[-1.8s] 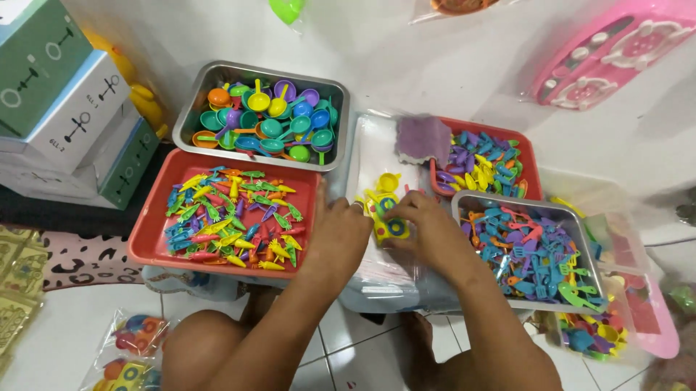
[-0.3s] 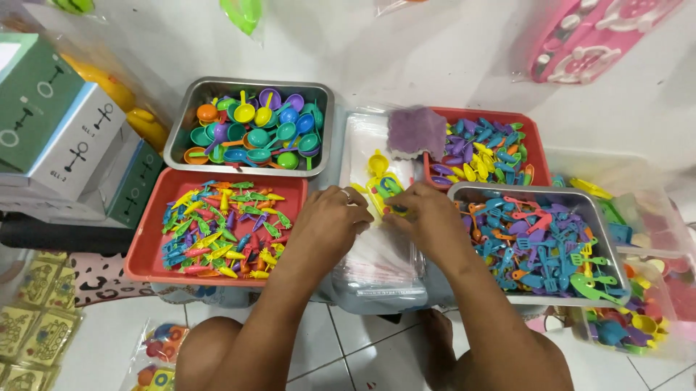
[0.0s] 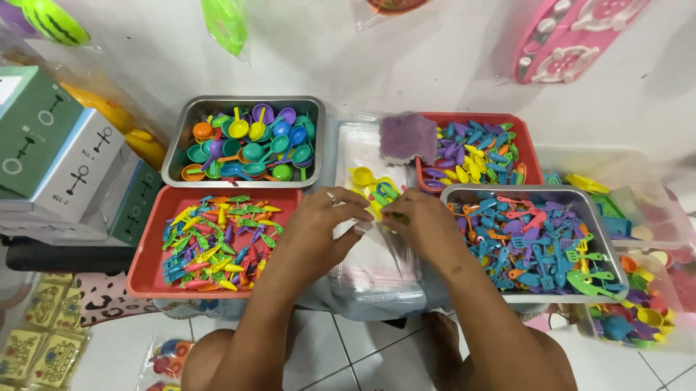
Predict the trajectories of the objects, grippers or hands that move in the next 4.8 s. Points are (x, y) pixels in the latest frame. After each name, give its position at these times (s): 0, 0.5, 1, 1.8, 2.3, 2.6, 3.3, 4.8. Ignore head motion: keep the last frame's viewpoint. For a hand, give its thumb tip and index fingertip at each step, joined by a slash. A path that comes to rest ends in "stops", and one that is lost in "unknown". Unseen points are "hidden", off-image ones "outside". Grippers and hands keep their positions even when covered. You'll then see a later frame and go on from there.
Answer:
yellow toy stove with blue burners: (385, 195) (385, 193) (383, 209) (383, 209) (383, 209) (383, 209) (384, 205) (381, 213)
clear plastic bag: (372, 217) (330, 220) (349, 207) (410, 202) (395, 192) (427, 173) (287, 205) (367, 192)
small yellow toy pan: (362, 176) hidden hidden hidden hidden (336, 202) stops
left hand: (361, 229)/(369, 223) (321, 176)/(325, 179) (351, 183)/(348, 183) (398, 207)/(404, 198) (382, 194)/(383, 177) (421, 255)/(436, 188) (293, 167)/(303, 165) (369, 208)/(367, 181)
right hand: (387, 227)/(384, 214) (393, 226)/(386, 213) (485, 238)/(417, 160) (437, 217)/(441, 209) (444, 234)/(480, 192) (442, 224)/(430, 165) (383, 225)/(400, 184) (405, 218)/(406, 193)

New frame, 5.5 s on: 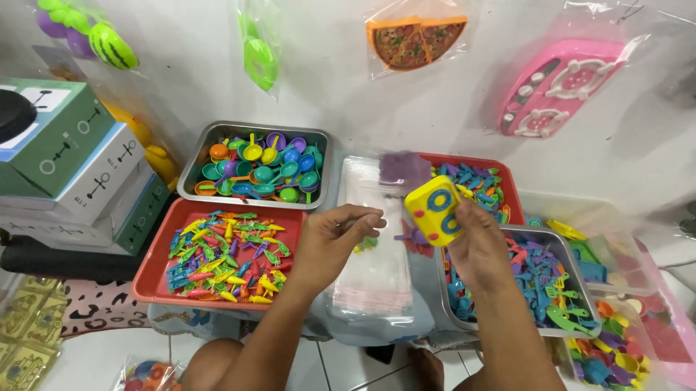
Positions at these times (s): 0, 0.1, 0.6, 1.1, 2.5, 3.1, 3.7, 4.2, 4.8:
yellow toy stove with blue burners: (436, 211) (453, 199) (457, 211) (432, 214) (416, 222) (417, 224) (419, 221) (414, 225) (413, 236)
clear plastic bag: (386, 223) (385, 224) (393, 249) (399, 250) (390, 245) (391, 248) (393, 249) stops
left hand: (377, 220)/(383, 212) (379, 223)/(383, 215) (391, 244)/(396, 234) (393, 241)/(400, 232) (392, 229)/(394, 227) (393, 228)/(394, 227) (383, 222)/(392, 225) (394, 234)/(392, 222) (399, 239)/(398, 223)
right hand: (465, 206)/(445, 202) (482, 202)/(467, 193) (467, 223)/(471, 201) (442, 224)/(442, 199) (427, 224)/(431, 198) (430, 222)/(431, 201) (432, 220)/(434, 206) (426, 225)/(429, 209) (421, 227)/(417, 213)

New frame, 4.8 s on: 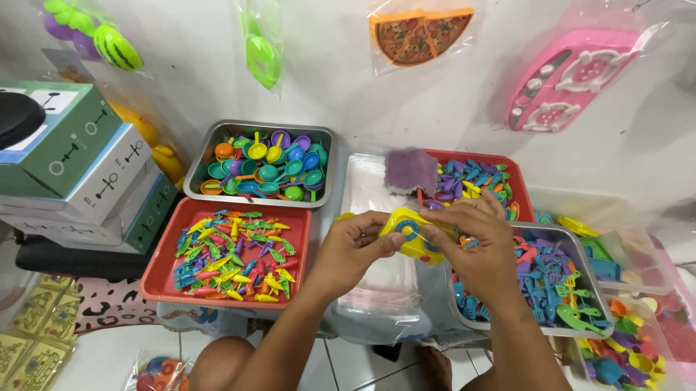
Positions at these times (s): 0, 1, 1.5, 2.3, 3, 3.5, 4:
yellow toy stove with blue burners: (414, 236) (405, 233) (403, 250) (403, 264) (352, 265) (339, 263) (336, 264)
clear plastic bag: (400, 244) (411, 215) (411, 218) (432, 215) (370, 216) (349, 217) (349, 215)
left hand: (402, 237)/(402, 221) (389, 218)/(396, 211) (397, 235)/(397, 221) (401, 265)/(405, 229) (346, 199)/(350, 195) (331, 199)/(333, 194) (331, 201)/(336, 196)
right hand: (425, 224)/(421, 211) (419, 239)/(441, 190) (429, 247)/(431, 236) (447, 229)/(443, 215) (419, 229)/(418, 202) (420, 237)/(421, 223) (417, 236)/(420, 232)

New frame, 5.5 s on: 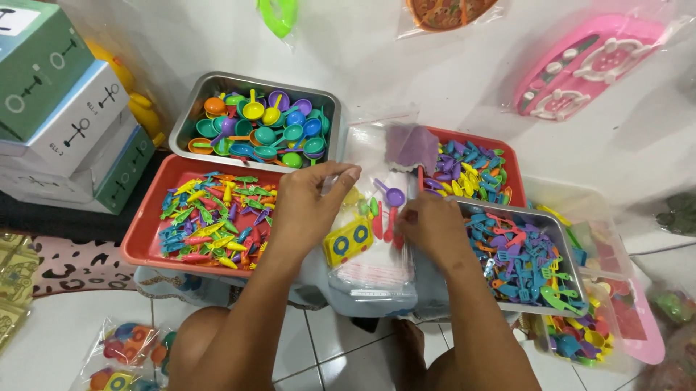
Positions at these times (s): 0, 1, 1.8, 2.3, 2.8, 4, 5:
yellow toy stove with blue burners: (348, 241) hidden (383, 245) (383, 245) (368, 245) (379, 242) hidden
clear plastic bag: (368, 190) (408, 209) (416, 206) (411, 204) (401, 197) (425, 193) (435, 190)
bunch of red toy utensils: (388, 225) (519, 198) (451, 198) (423, 203) (415, 193) (409, 204) (416, 208)
left hand: (350, 178)/(353, 169) (404, 216)/(408, 207) (406, 221)/(412, 209) (407, 221)/(409, 208) (392, 200)/(394, 192) (396, 210)/(395, 216) (400, 252)/(404, 220)
right hand: (400, 226)/(403, 222) (526, 204)/(538, 192) (458, 193)/(460, 187) (438, 204)/(439, 196) (425, 197)/(426, 187) (423, 205)/(423, 185) (428, 194)/(428, 184)

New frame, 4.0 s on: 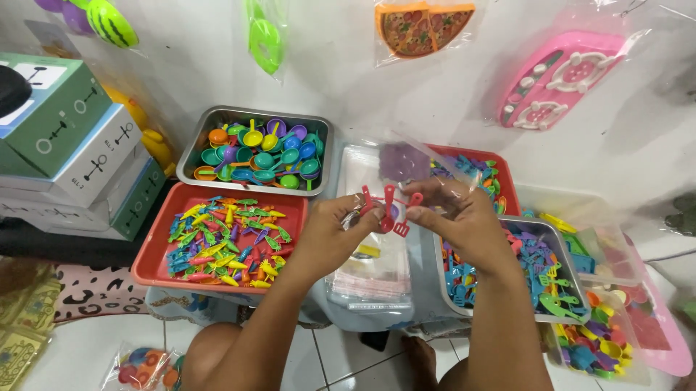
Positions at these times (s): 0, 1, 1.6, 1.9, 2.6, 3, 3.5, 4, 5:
yellow toy stove with blue burners: (368, 249) hidden (372, 264) (380, 260) (373, 265) (371, 260) (375, 246) (375, 250) (382, 245)
clear plastic bag: (408, 201) (418, 199) (421, 191) (426, 190) (419, 183) (423, 177) (436, 178) (425, 171) (424, 162)
bunch of red toy utensils: (389, 211) (398, 215) (394, 216) (402, 206) (391, 225) (390, 222) (395, 213) (389, 215) (396, 206)
left hand: (382, 218)/(382, 224) (388, 258)/(392, 228) (387, 251)/(390, 236) (388, 257)/(399, 230) (380, 250)/(382, 238) (382, 238)/(383, 235) (379, 260)/(379, 239) (377, 254)/(382, 231) (376, 268)/(383, 240)
right hand: (407, 213)/(406, 194) (412, 202)/(413, 194) (412, 211)/(410, 193) (415, 202)/(416, 186) (411, 217)/(410, 195) (405, 216)/(407, 199) (400, 206)/(407, 196) (410, 218)/(409, 190) (416, 226)/(416, 198)

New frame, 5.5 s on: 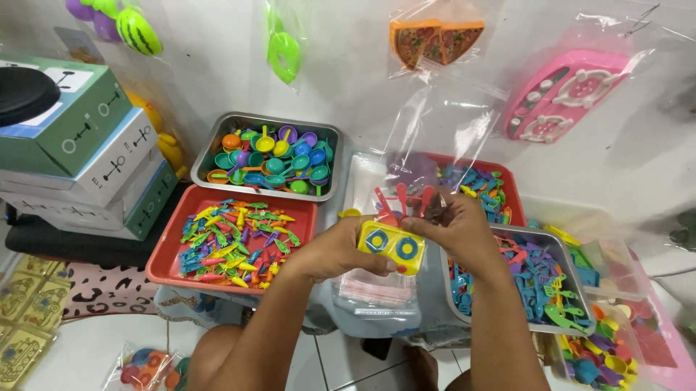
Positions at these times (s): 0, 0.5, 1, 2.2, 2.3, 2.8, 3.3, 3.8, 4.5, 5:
yellow toy stove with blue burners: (391, 247) (388, 242) (391, 243) (394, 238) (393, 237) (392, 245) (392, 239) (384, 236) (382, 230) (386, 230)
clear plastic bag: (433, 163) (430, 155) (432, 162) (429, 161) (430, 162) (440, 170) (444, 166) (432, 167) (442, 164) (448, 162)
bunch of red toy utensils: (402, 205) (396, 206) (398, 205) (400, 205) (404, 204) (405, 213) (410, 210) (395, 208) (390, 205) (388, 200)
left hand: (389, 273)/(394, 242) (385, 267)/(389, 238) (390, 270)/(393, 240) (391, 260)/(391, 232) (390, 259)/(392, 231) (391, 255)/(389, 236) (394, 238)/(389, 215) (394, 244)/(390, 219) (391, 248)/(385, 211) (393, 237)/(385, 226)
right hand: (405, 228)/(413, 213) (437, 198)/(433, 197) (409, 226)/(415, 210) (412, 216)/(416, 212) (417, 216)/(421, 210) (419, 220)/(429, 217) (411, 211)/(419, 197) (408, 220)/(413, 210) (394, 218)/(404, 213) (396, 214)/(405, 207)

